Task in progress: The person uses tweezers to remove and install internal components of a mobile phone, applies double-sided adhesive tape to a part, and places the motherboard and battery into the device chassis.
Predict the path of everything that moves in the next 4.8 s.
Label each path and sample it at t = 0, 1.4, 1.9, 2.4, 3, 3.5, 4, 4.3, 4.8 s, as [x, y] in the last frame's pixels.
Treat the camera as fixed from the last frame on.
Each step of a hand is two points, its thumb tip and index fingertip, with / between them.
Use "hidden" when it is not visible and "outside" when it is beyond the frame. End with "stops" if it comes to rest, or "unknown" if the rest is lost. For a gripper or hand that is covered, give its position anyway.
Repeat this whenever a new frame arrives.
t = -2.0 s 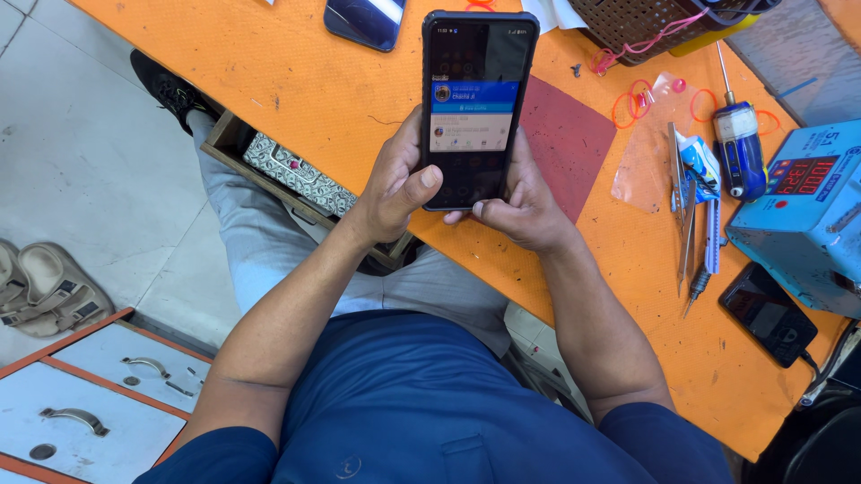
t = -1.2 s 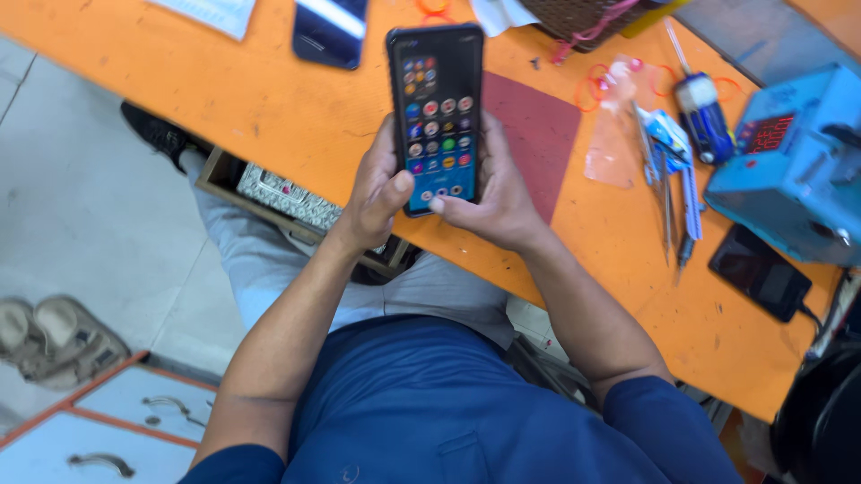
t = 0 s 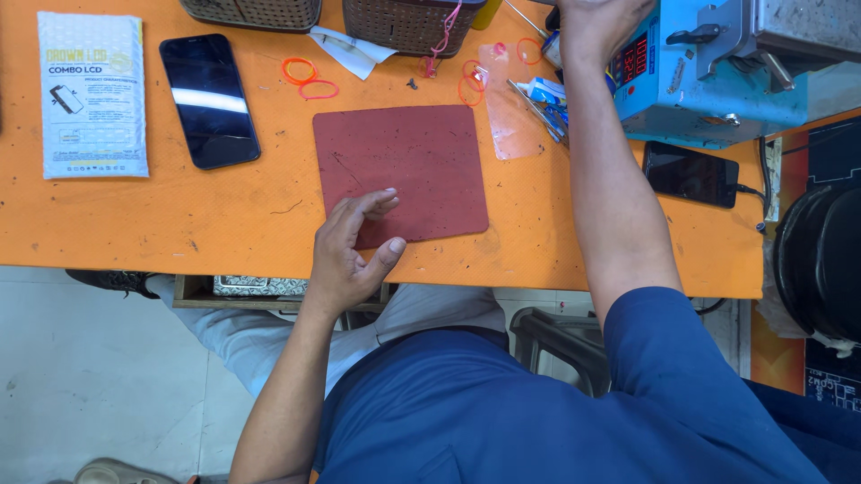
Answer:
black iPhone: [210, 101] [222, 101] [283, 106] [307, 139] [338, 133] [346, 142] stops
left hand: [406, 242]/[388, 193] [253, 113]/[143, 70] [229, 101]/[275, 70] [190, 113]/[309, 95] [231, 108]/[358, 99] [245, 120]/[363, 106] stops

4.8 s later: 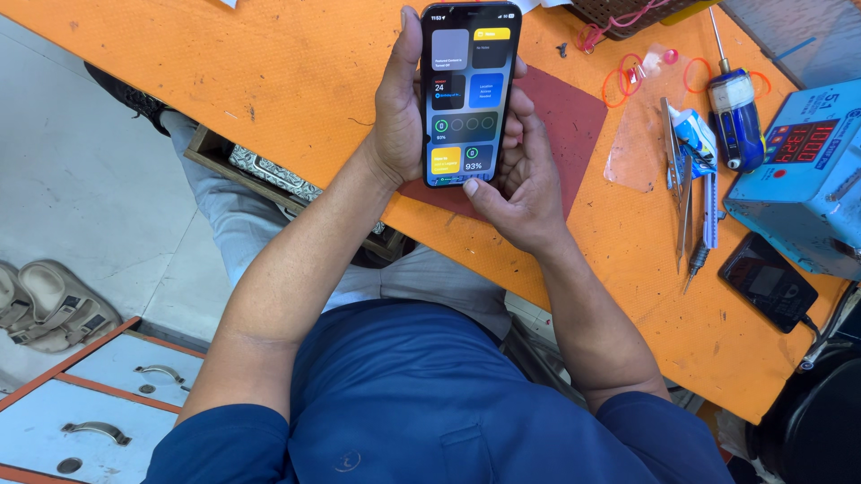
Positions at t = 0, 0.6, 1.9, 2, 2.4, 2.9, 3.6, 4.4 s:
black iPhone: [468, 95] [470, 99] [488, 135] [488, 134] [484, 126] [483, 124] [483, 125] [470, 104]
left hand: [395, 25]/[517, 63] [401, 31]/[519, 69] [460, 39]/[540, 96] [457, 40]/[536, 97] [447, 34]/[528, 100] [442, 40]/[527, 88] [441, 32]/[530, 92] [405, 21]/[517, 74]
right hand: [472, 180]/[516, 92] [481, 166]/[517, 98] [510, 154]/[536, 100] [517, 156]/[527, 116] [516, 163]/[521, 135] [498, 173]/[486, 158] [524, 150]/[520, 121] [492, 200]/[480, 188]

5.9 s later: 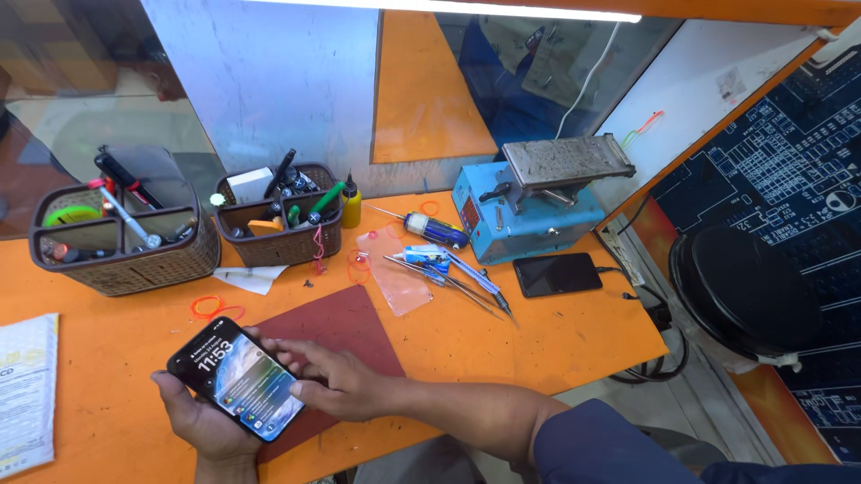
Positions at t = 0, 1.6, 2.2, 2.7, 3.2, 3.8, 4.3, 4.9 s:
black iPhone: [238, 379] [260, 362] [249, 369] [250, 368] [240, 365] [264, 329] [249, 363] [235, 362]
blue rotary glue remover tool: [436, 230] [434, 222] [439, 196] hidden hidden hidden [201, 184] [201, 184]
left hand: [148, 379]/[245, 338] [178, 359]/[274, 325] [167, 366]/[261, 327] [170, 362]/[262, 325] [162, 363]/[254, 320] [243, 336]/[246, 315] [196, 351]/[217, 308] [118, 371]/[215, 313]
right hand: [301, 394]/[284, 339] [446, 238]/[440, 225] [443, 220]/[447, 191] unknown

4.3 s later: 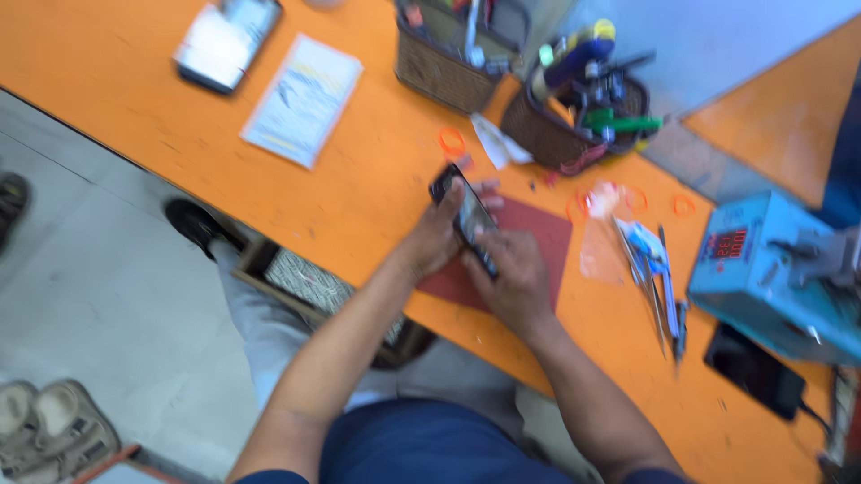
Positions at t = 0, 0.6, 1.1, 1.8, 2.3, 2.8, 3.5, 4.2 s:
black iPhone: [467, 222] [453, 211] [459, 210] [464, 194] [465, 192] [485, 197] [487, 195] [471, 217]
left hand: [451, 181]/[469, 159] [396, 150]/[479, 163] [411, 143]/[486, 160] [413, 140]/[496, 153] [413, 139]/[495, 155] [443, 156]/[503, 163] [438, 148]/[459, 124] [469, 207]/[453, 166]
right hand: [468, 259]/[479, 234] [485, 240]/[487, 215] [475, 254]/[491, 195] [486, 247]/[503, 185] [487, 229]/[504, 183] [463, 249]/[510, 186] [488, 240]/[519, 182] [472, 251]/[494, 192]

